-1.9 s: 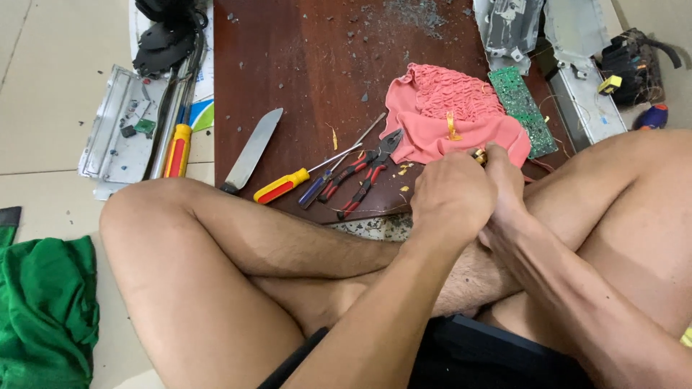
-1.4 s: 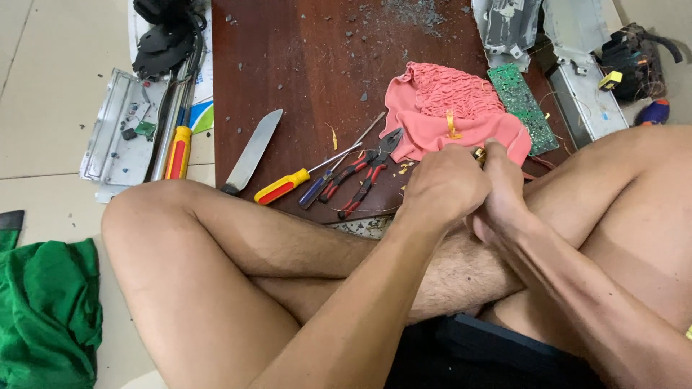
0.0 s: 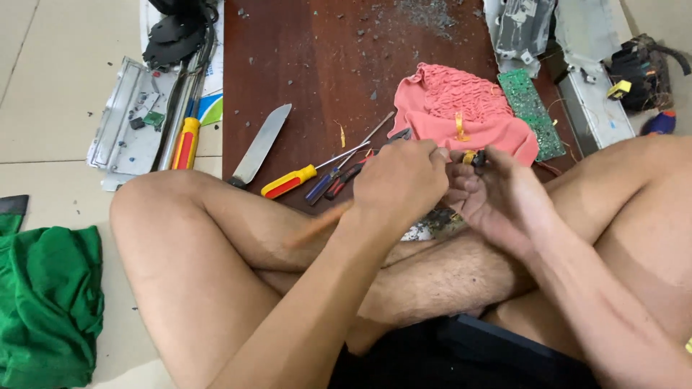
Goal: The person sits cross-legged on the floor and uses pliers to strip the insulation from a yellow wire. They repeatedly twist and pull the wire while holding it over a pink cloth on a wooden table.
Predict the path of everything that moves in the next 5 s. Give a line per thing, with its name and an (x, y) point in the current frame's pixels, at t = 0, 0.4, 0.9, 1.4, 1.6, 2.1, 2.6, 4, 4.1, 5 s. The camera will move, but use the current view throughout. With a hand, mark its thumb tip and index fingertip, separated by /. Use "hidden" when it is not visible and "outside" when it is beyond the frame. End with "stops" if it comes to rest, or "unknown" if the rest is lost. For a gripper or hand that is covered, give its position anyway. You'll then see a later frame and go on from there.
small black transformer coil with yellow tape: (474, 159) (477, 163) (470, 166) (467, 169) (465, 171) (465, 171) (460, 172) (459, 167) (457, 165) (441, 171)
knife with wooden handle: (365, 203) (378, 219) (377, 223) (378, 226) (377, 226) (375, 223) (378, 227) (373, 220) (376, 221) (383, 195)
left hand: (437, 150)/(440, 156) (451, 181)/(467, 161) (451, 187)/(474, 167) (447, 181)/(465, 166) (448, 181)/(466, 169) (443, 185)/(460, 170) (440, 183)/(460, 169) (440, 178)/(453, 162) (437, 174)/(449, 160) (423, 170)/(416, 173)
right hand: (483, 149)/(454, 154) (492, 153)/(474, 173) (481, 154)/(460, 171) (476, 152)/(459, 174) (474, 154)/(456, 175) (474, 155)/(456, 175) (469, 156)/(448, 169) (468, 156)/(448, 162) (468, 155)/(449, 162) (441, 169)/(438, 174)

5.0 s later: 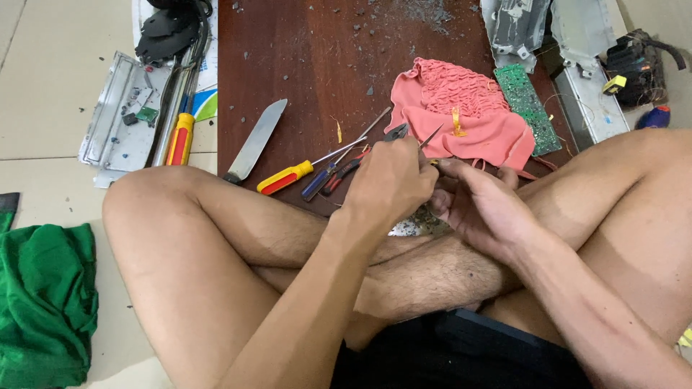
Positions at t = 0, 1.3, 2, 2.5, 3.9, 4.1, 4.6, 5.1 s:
small black transformer coil with yellow tape: (438, 165) (448, 158) (453, 163) (455, 157) (464, 153) (469, 152) (467, 152) (463, 155)
knife with wooden handle: (381, 189) (388, 173) (366, 155) (351, 210) (432, 246) (439, 249) (424, 243) (421, 238)
left hand: (420, 164)/(414, 167) (438, 158)/(439, 159) (404, 130)/(411, 141) (417, 151)/(411, 169) (455, 165)/(467, 180) (458, 163)/(469, 180) (457, 164)/(467, 179) (455, 162)/(461, 178)
right hand: (439, 162)/(435, 168) (450, 159)/(444, 151) (456, 166)/(453, 144) (456, 163)/(453, 146) (461, 166)/(466, 149) (466, 164)/(468, 148) (469, 165)/(472, 149) (462, 162)/(460, 146)

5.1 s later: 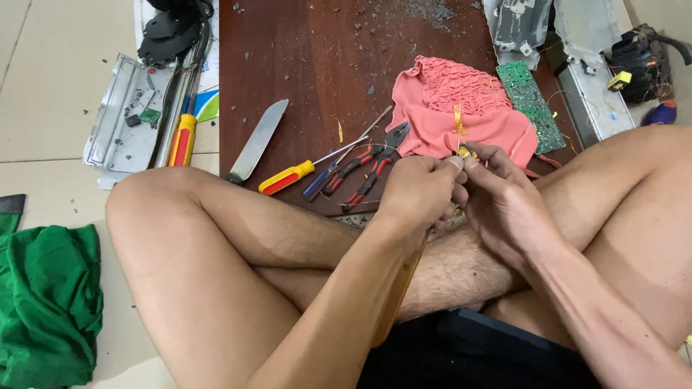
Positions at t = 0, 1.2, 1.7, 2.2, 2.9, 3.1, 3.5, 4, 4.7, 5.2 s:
knife with wooden handle: (423, 238) (419, 236) (448, 249) (436, 244) (426, 239) (396, 195) hidden hidden hidden (417, 215)
left hand: (457, 161)/(463, 177) (453, 162)/(462, 178) (455, 157)/(468, 174) (454, 155)/(466, 176) (446, 153)/(460, 171) (456, 147)/(442, 143) (444, 161)/(448, 156) (441, 147)/(440, 168) (416, 110)/(369, 118) (459, 168)/(462, 179)
right hand: (463, 161)/(461, 144) (459, 159)/(459, 141) (468, 158)/(473, 145) (469, 155)/(470, 146) (466, 159)/(465, 146) (464, 158)/(461, 144) (459, 162)/(456, 142) (458, 163)/(450, 147) (490, 145)/(469, 145) (468, 156)/(455, 134)

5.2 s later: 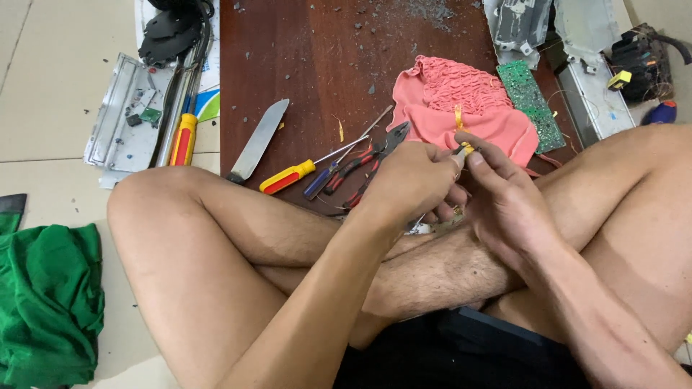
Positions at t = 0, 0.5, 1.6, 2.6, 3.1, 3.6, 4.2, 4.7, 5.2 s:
knife with wooden handle: (416, 214) (415, 214) hidden hidden hidden hidden (407, 215) (408, 215) (393, 204)
left hand: (458, 167)/(462, 179) (455, 162)/(459, 179) (452, 172)/(459, 191) (444, 166)/(446, 180) (450, 168)/(453, 187) (448, 172)/(448, 189) (450, 174)/(451, 187) (454, 167)/(454, 183) (451, 172)/(452, 185)
right hand: (468, 155)/(454, 134) (467, 153)/(456, 139) (455, 161)/(445, 146) (459, 159)/(452, 140) (460, 161)/(448, 147) (458, 162)/(446, 147) (464, 160)/(451, 150) stops

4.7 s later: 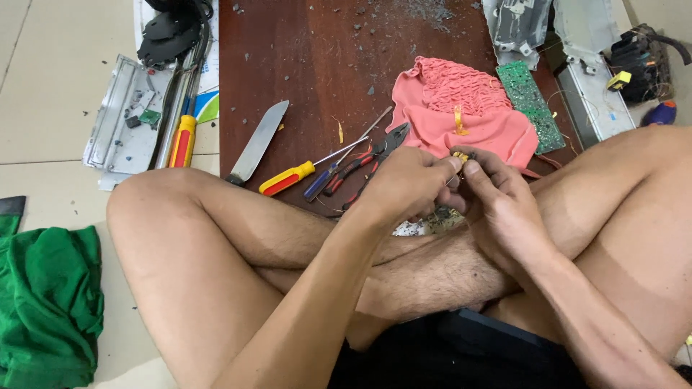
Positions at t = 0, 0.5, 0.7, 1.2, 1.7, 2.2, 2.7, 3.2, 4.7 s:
small black transformer coil with yellow tape: (461, 158) (461, 156) (456, 159) (454, 161) (448, 164) (439, 186) (449, 171) (455, 157) (454, 161)
knife with wooden handle: (409, 216) (393, 205) (387, 201) (369, 189) (364, 180) (370, 190) (366, 184) (406, 222) (407, 224)
left hand: (455, 168)/(455, 185) (451, 173)/(453, 186) (444, 170)/(449, 188) (436, 157)/(443, 155) (438, 169)/(427, 173) (438, 173)/(419, 185) (425, 136)/(405, 127) (452, 180)/(458, 193) (442, 172)/(453, 195)
right hand: (466, 161)/(451, 149) (466, 163)/(455, 148) (461, 163)/(451, 148) (456, 164)/(449, 157) (450, 166)/(443, 163) (449, 178)/(439, 180) (466, 167)/(452, 157) (463, 163)/(446, 147) (448, 174)/(450, 146)

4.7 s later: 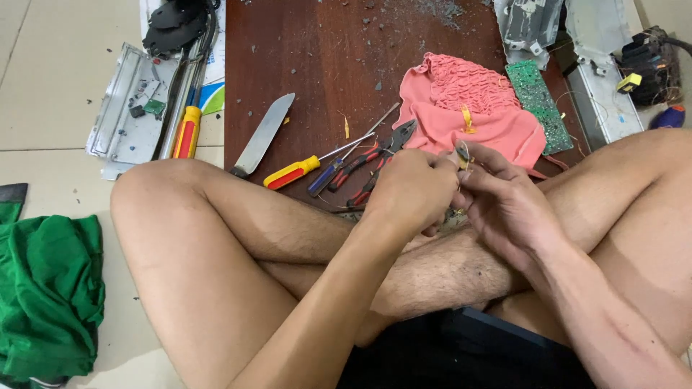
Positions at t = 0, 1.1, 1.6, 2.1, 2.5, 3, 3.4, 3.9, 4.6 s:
small black transformer coil with yellow tape: (463, 159) (463, 161) (466, 159) (464, 155) (475, 167) (487, 165) (488, 164) stops
left hand: (451, 170)/(461, 193) (460, 180)/(463, 185) (461, 178)/(467, 192) (456, 166)/(462, 184) (467, 174)/(471, 188) (470, 187)/(479, 196) (481, 179)/(486, 193) (481, 176)/(482, 192) (484, 179)/(488, 194)
right hand: (457, 171)/(459, 143) (466, 163)/(458, 163) (474, 158)/(462, 150) (470, 156)/(462, 158) (477, 155)/(473, 173) (489, 159)/(476, 174) (488, 158)/(479, 176) (485, 156)/(479, 178) (488, 156)/(480, 171)

